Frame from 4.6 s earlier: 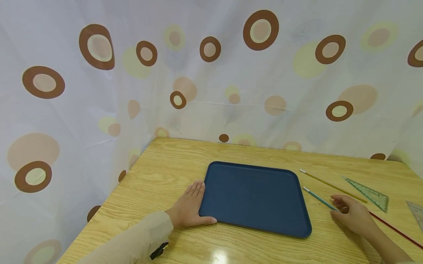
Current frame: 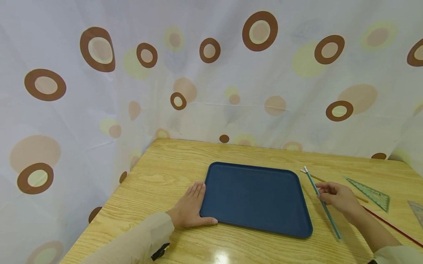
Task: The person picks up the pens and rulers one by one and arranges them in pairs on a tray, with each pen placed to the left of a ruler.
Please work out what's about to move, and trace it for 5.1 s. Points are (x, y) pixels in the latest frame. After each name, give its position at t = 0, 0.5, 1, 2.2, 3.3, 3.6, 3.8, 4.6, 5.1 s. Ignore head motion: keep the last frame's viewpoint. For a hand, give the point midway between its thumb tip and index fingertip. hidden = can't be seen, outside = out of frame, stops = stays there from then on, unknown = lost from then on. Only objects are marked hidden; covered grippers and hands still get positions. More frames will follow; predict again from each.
teal pencil: (321, 200) (316, 197) (309, 195) (295, 195) (282, 194) (280, 194) (278, 193) (267, 192) (262, 193)
right hand: (316, 189) (311, 187) (304, 183) (292, 179) (284, 178) (282, 178) (280, 178) (271, 178) (266, 178)

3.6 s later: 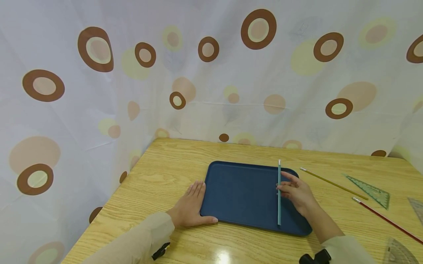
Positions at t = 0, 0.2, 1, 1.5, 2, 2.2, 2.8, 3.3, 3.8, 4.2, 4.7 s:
teal pencil: (280, 192) (278, 191) (267, 191) (262, 191) (257, 191) (256, 191) (250, 191) (245, 191) (239, 190) (233, 190) (228, 190)
right hand: (282, 177) (280, 176) (271, 177) (266, 177) (262, 177) (260, 177) (255, 177) (250, 177) (245, 177) (239, 177) (235, 177)

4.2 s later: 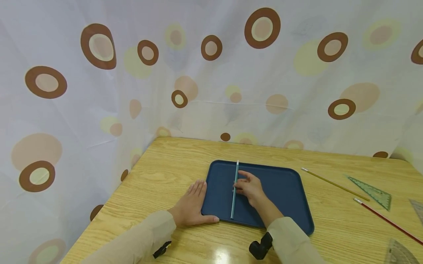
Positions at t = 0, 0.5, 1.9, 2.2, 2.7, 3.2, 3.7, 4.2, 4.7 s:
teal pencil: (235, 189) (229, 189) (218, 188) (218, 189) (217, 188) (211, 187) stops
right hand: (241, 176) (236, 176) (226, 176) (225, 177) (224, 177) (224, 178) (224, 177) (226, 175) (228, 176)

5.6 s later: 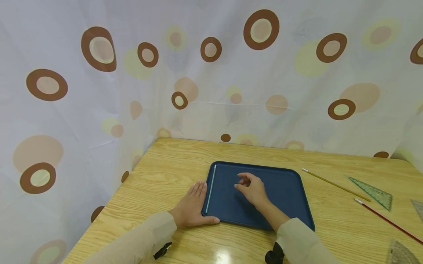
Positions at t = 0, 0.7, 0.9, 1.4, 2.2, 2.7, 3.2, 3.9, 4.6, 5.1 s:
right hand: (240, 178) (251, 179) (255, 179) (259, 179) (270, 181) (276, 182) (282, 182) (294, 182) (307, 183) (317, 183)

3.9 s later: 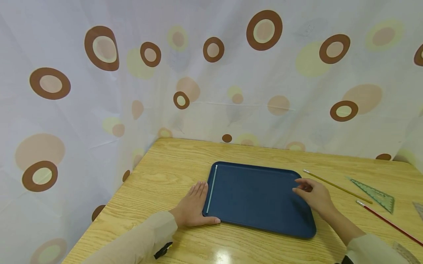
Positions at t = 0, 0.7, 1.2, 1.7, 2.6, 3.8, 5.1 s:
right hand: (295, 184) (309, 184) (318, 184) (324, 183) (343, 182) (362, 182) (372, 181)

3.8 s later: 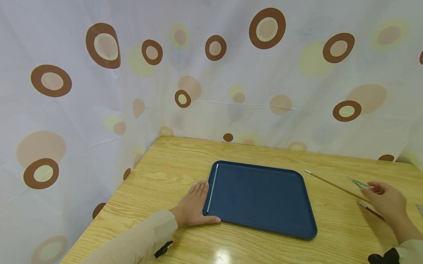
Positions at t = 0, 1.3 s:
right hand: (364, 183) (375, 182)

